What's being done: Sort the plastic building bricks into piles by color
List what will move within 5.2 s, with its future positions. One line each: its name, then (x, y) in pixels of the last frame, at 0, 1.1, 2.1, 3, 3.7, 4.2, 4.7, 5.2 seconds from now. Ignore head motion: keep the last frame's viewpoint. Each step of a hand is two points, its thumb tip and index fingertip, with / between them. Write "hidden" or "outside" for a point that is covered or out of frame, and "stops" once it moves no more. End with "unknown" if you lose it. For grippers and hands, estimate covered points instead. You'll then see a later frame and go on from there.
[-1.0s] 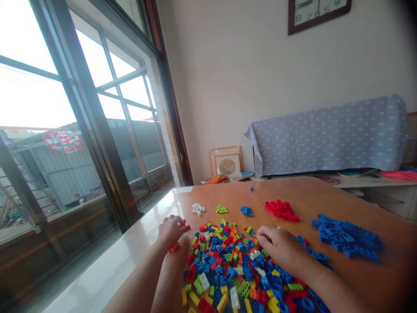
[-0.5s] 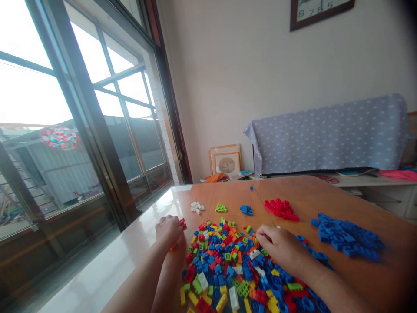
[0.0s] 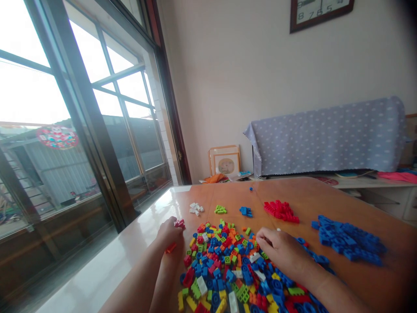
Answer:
small red brick: hidden hidden hidden hidden hidden (248, 228) (270, 218) (287, 211)
left hand: (181, 228)/(178, 224) (174, 232)/(174, 230) (179, 239)/(179, 234) unknown
right hand: (259, 238)/(262, 247) (260, 239)/(263, 249) (260, 240)/(264, 249) (263, 238)/(264, 246) (261, 239)/(262, 247) (253, 232)/(247, 232) unknown

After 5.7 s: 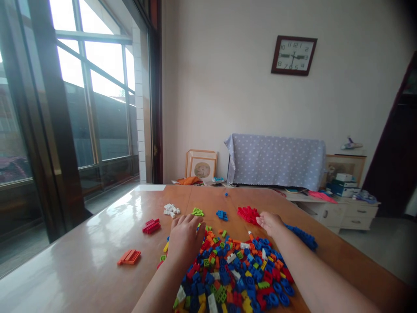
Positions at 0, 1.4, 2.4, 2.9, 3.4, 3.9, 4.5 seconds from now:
small red brick: hidden (207, 227) (235, 211) (244, 210) (245, 209) hidden hidden
left hand: (203, 224)/(204, 224) (191, 236)/(195, 234) (196, 236)/(196, 234) (196, 236)/(196, 235) (195, 237)/(196, 235) (195, 238)/(197, 235) (199, 242)/(199, 243)
right hand: (260, 208)/(260, 210) (210, 227)/(210, 230) (234, 215)/(233, 213) (247, 211)/(245, 213) (246, 209)/(244, 209) (249, 222)/(248, 226) (249, 236)/(254, 240)

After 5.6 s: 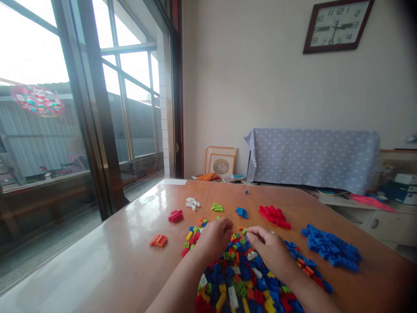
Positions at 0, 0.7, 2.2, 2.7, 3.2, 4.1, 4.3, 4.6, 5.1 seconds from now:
orange brick: (232, 230) hidden hidden (166, 242) stops
small red brick: hidden hidden hidden hidden hidden hidden (244, 238) (251, 235) (264, 225)
left hand: (231, 232)/(234, 232) (191, 226)/(191, 226) (172, 235)/(165, 225) (196, 240)/(197, 239) (190, 238)/(193, 231) (229, 232)/(224, 233) (250, 238)/(241, 229) (256, 234)/(246, 224) (232, 224)/(229, 223)
right hand: (248, 234)/(245, 236) (270, 227)/(267, 234) (267, 228)/(266, 237) (266, 229)/(264, 238) (266, 230)/(265, 239) (245, 249)/(239, 243) (243, 250)/(239, 241) (246, 244)/(242, 236) (264, 228)/(260, 225)

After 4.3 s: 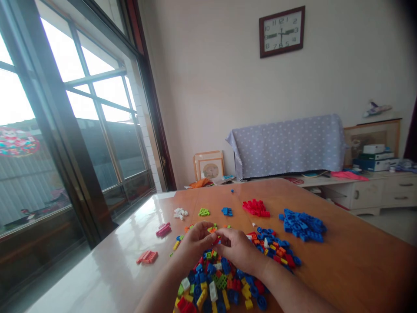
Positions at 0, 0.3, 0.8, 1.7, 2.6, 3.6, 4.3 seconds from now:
small red brick: (216, 236) (222, 231) (237, 220) (257, 205) (245, 205) hidden hidden
left hand: (217, 234)/(215, 228) (223, 229)/(220, 223) (206, 225)/(206, 225) (202, 229)/(202, 236) (192, 227)/(195, 228) (193, 239)/(199, 238) (204, 241)/(207, 239)
right hand: (214, 247)/(213, 240) (218, 241)/(217, 234) (236, 223)/(234, 220) (255, 206)/(257, 205) (245, 206)/(245, 206) (212, 238)/(218, 241) (207, 234)/(210, 240)

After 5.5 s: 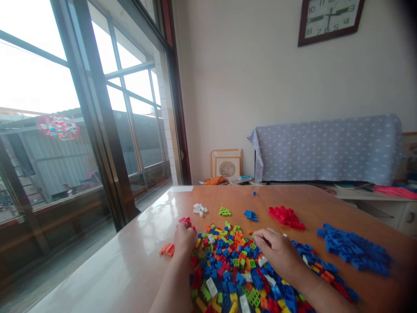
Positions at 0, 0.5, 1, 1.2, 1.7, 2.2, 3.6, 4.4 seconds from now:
long magenta brick: hidden hidden hidden hidden hidden hidden (254, 243) (201, 221)
left hand: (194, 229)/(193, 226) (198, 225)/(196, 227) (197, 225)/(196, 221) (205, 225)/(204, 220) (222, 227)/(224, 227) (236, 235)/(239, 235) (249, 252)/(249, 247) (201, 226)/(202, 227)

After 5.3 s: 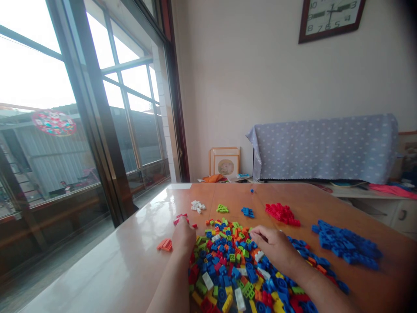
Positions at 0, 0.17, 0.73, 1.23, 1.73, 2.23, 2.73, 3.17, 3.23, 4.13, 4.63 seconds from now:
blue brick: hidden hidden hidden hidden hidden hidden (258, 240) (251, 241) (250, 240) (266, 219) (328, 216)
left hand: (192, 226)/(191, 223) (193, 226)/(194, 224) (195, 226)/(197, 220) (195, 226)/(194, 232) (200, 224)/(198, 232) (228, 240)/(224, 235) (229, 239)/(231, 239) (234, 240)/(238, 243) stops
right hand: (252, 234)/(252, 242) (253, 234)/(253, 241) (253, 234)/(253, 242) (254, 234)/(253, 241) (258, 230)/(256, 236) (246, 260)/(240, 240) (259, 243)/(252, 239) (252, 245)/(247, 236) (251, 245)/(247, 237) (267, 223)/(267, 222) (329, 219)/(330, 217)

